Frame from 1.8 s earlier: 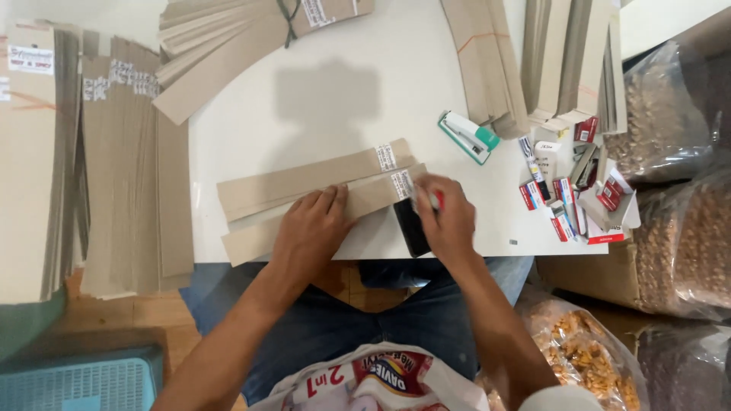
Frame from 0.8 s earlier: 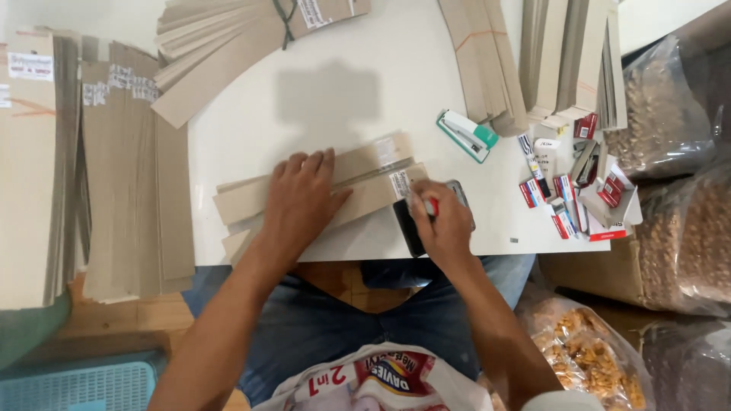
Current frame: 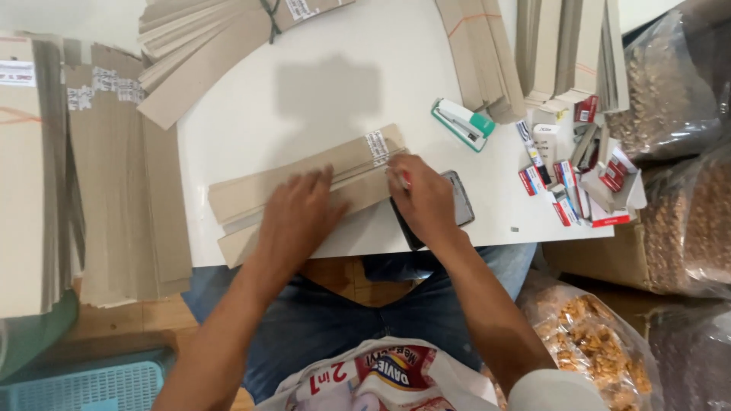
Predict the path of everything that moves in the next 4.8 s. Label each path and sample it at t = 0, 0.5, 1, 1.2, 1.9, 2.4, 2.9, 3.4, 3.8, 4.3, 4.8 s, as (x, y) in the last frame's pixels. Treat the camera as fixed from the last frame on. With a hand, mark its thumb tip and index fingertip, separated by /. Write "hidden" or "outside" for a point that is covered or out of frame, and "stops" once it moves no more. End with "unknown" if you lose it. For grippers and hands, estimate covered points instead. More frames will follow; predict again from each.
small red-handled rubber stamp: (403, 179) (425, 205) (429, 209) (418, 195) (416, 189) (434, 212) (443, 207) (412, 173) (443, 207) (441, 181) (412, 168)
labeled cardboard strip: (320, 209) (318, 173) (306, 170) hidden hidden hidden hidden hidden hidden hidden hidden
labeled cardboard strip: hidden (325, 208) (327, 196) (308, 175) hidden hidden hidden hidden hidden hidden hidden
labeled cardboard strip: hidden hidden hidden hidden (323, 206) (335, 212) (341, 210) (313, 169) hidden hidden hidden
labeled cardboard strip: hidden hidden hidden hidden hidden hidden hidden (337, 208) (347, 194) (314, 169) hidden
left hand: (345, 204)/(330, 169) (343, 187)/(328, 151) (351, 207)/(337, 175) (341, 186)/(325, 149) (342, 185)/(327, 149) (341, 223)/(342, 184) (359, 220)/(345, 188) (352, 196)/(331, 162) (365, 209)/(346, 174) (359, 216)/(344, 187) (360, 216)/(346, 184)
right hand: (385, 174)/(393, 171) (410, 198)/(419, 200) (417, 204)/(424, 201) (400, 186)/(410, 187) (397, 180)/(406, 183) (423, 207)/(430, 208) (431, 200)/(439, 202) (400, 167)/(408, 167) (430, 200)/(437, 201) (423, 174)/(432, 173) (398, 164)/(406, 163)

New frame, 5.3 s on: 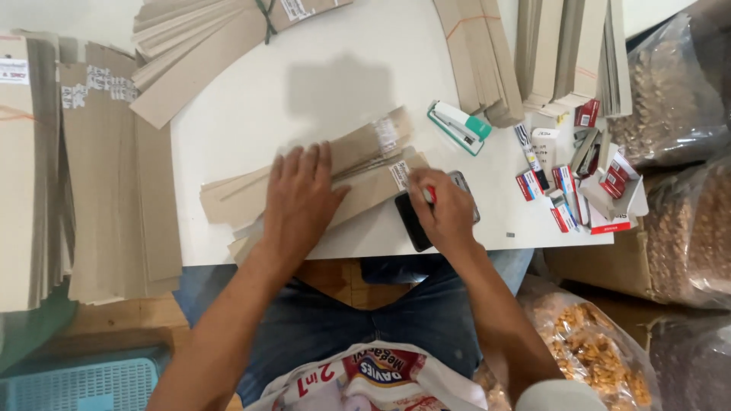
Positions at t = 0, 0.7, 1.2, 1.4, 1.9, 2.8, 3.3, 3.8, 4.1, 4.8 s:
small red-handled rubber stamp: (428, 195) (430, 193) (443, 207) (434, 202) (445, 206) (429, 193) (432, 209) (430, 184) (429, 199) (429, 201)
labeled cardboard strip: (333, 208) (318, 163) (306, 169) hidden hidden hidden hidden hidden hidden hidden
labeled cardboard strip: hidden (330, 208) (331, 208) (321, 165) (307, 164) hidden hidden hidden hidden hidden
labeled cardboard strip: hidden hidden hidden (332, 208) (333, 208) (314, 165) hidden hidden hidden hidden
labeled cardboard strip: hidden hidden hidden hidden hidden (332, 207) (334, 185) (309, 167) hidden hidden
labeled cardboard strip: hidden hidden hidden hidden hidden hidden hidden (333, 210) (319, 168) hidden
labeled cardboard strip: hidden hidden hidden hidden hidden hidden hidden hidden (335, 206) (320, 165)
left hand: (350, 187)/(327, 145) (344, 181)/(320, 140) (350, 219)/(336, 185) (341, 186)/(321, 144) (355, 218)/(340, 184) (344, 190)/(326, 150) (349, 204)/(333, 170) (350, 223)/(337, 188) (347, 183)/(327, 145) (344, 182)/(325, 141)
right hand: (408, 186)/(418, 188) (411, 183)/(421, 187) (429, 199)/(439, 200) (418, 193)/(428, 194) (432, 197)/(441, 199) (409, 186)/(419, 186) (416, 201)/(424, 203) (412, 178)/(422, 173) (412, 192)/(421, 193) (413, 194)/(421, 195)

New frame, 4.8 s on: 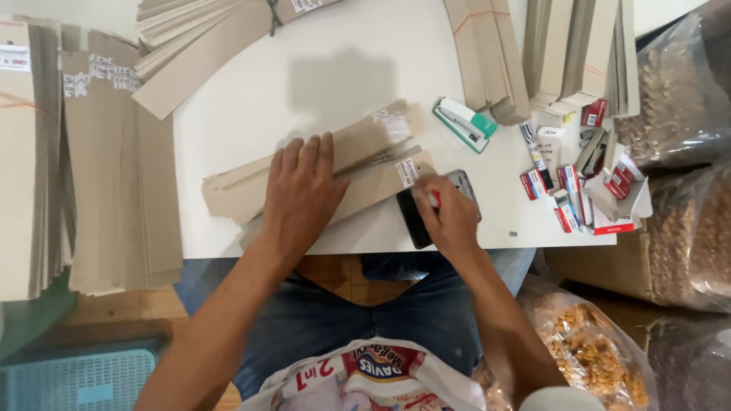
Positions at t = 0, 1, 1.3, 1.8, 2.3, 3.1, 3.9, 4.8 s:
small red-handled rubber stamp: (433, 199) (416, 168) (437, 211) (439, 187) (414, 169) (419, 170) (445, 197) (432, 196)
labeled cardboard strip: hidden (338, 203) (339, 180) (317, 160) hidden hidden hidden hidden
labeled cardboard strip: hidden hidden hidden (339, 203) (341, 202) (314, 160) hidden hidden
labeled cardboard strip: hidden hidden hidden hidden hidden (337, 201) (319, 158) hidden
labeled cardboard strip: hidden hidden hidden hidden hidden hidden (341, 199) (324, 162)
left hand: (348, 178)/(330, 136) (349, 220)/(341, 186) (350, 199)/(338, 164) (351, 219)/(342, 184) (354, 220)/(342, 185) (350, 217)/(340, 186) (355, 214)/(342, 182) (350, 177)/(330, 138)
right hand: (417, 191)/(425, 192) (402, 164)/(410, 168) (423, 204)/(432, 205) (423, 179)/(430, 177) (398, 166)/(408, 167) (403, 164)/(412, 166) (429, 186)/(437, 191) (417, 188)/(426, 191)

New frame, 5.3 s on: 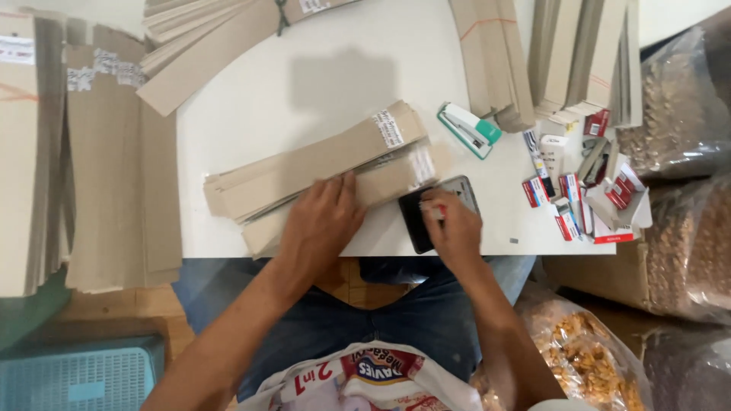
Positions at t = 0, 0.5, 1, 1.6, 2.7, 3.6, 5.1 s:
small red-handled rubber stamp: (436, 211) (436, 185) (420, 173) (421, 178) (444, 214) (428, 183) (423, 175)
labeled cardboard strip: (348, 194) (323, 164) hidden hidden hidden hidden hidden
labeled cardboard strip: hidden (342, 207) (344, 206) (323, 163) hidden hidden hidden
left hand: (365, 208)/(352, 177) (360, 225)/(347, 188) (363, 218)/(351, 187) (365, 214)/(346, 175) (362, 205)/(345, 172) (362, 205)/(344, 167) (350, 223)/(341, 192)
right hand: (421, 204)/(429, 204) (417, 176)/(427, 175) (405, 168)/(414, 168) (406, 171)/(413, 170) (431, 203)/(438, 206) (408, 174)/(420, 177) (409, 169)/(418, 171)

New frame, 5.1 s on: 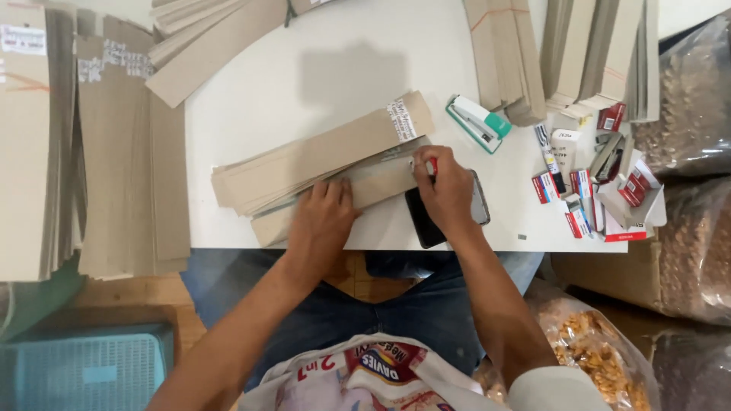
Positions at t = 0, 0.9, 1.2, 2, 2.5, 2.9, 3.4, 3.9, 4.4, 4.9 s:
small red-handled rubber stamp: (429, 167) (454, 210) (456, 210) (455, 209) (429, 168) (451, 204) (456, 194) (432, 166) (440, 184) (448, 206)
labeled cardboard strip: (349, 198) (352, 199) (351, 198) (333, 155) hidden hidden hidden hidden hidden hidden
labeled cardboard strip: hidden hidden hidden (357, 199) (352, 196) (344, 156) (328, 153) hidden hidden hidden
labeled cardboard strip: hidden hidden hidden hidden hidden (356, 196) (352, 197) (353, 195) (329, 153) hidden
left hand: (355, 215)/(346, 184) (358, 214)/(350, 188) (356, 219)/(351, 191) (359, 200)/(355, 171) (359, 213)/(350, 182) (354, 175)/(341, 136) (366, 215)/(350, 180) (362, 212)/(353, 178) (363, 190)/(353, 150) (360, 211)/(351, 175)
right hand: (415, 160)/(425, 163) (443, 201)/(449, 206) (445, 202)/(450, 205) (444, 200)/(450, 203) (418, 162)/(426, 164) (435, 194)/(443, 197) (439, 181)/(450, 185) (417, 159)/(426, 162) (424, 175)/(432, 177) (433, 196)/(444, 197)

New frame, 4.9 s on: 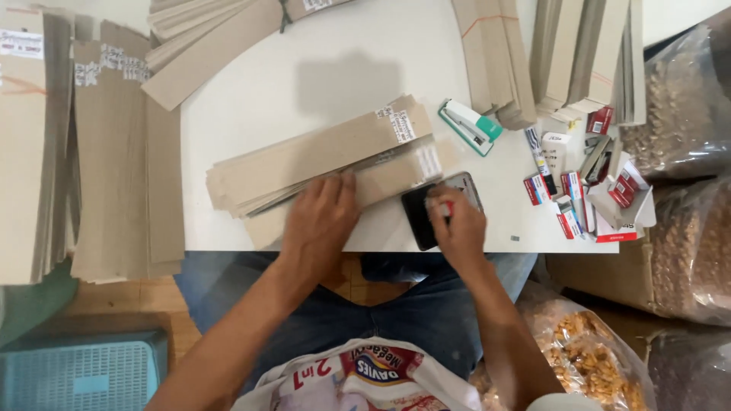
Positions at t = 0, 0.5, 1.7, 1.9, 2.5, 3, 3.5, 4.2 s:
small red-handled rubber stamp: (443, 208) (429, 169) (439, 187) (422, 170) (451, 210) (447, 186) (423, 170) (421, 169)
labeled cardboard strip: (353, 188) (328, 158) hidden hidden hidden hidden hidden hidden
labeled cardboard strip: hidden hidden (351, 195) (348, 195) (354, 166) (330, 159) hidden hidden
labeled cardboard strip: hidden hidden hidden hidden hidden (348, 198) (350, 195) (333, 154)
left hand: (357, 213)/(347, 176) (353, 215)/(347, 184) (353, 187)/(344, 143) (358, 222)/(351, 183) (359, 182)/(347, 152) (351, 216)/(345, 186) (357, 213)/(350, 183) (360, 208)/(352, 178)
right hand: (429, 198)/(439, 199) (417, 164)/(425, 165) (425, 177)/(434, 182) (409, 165)/(418, 166) (438, 200)/(443, 202) (431, 178)/(442, 177) (410, 164)/(419, 166) (412, 164)/(418, 166)

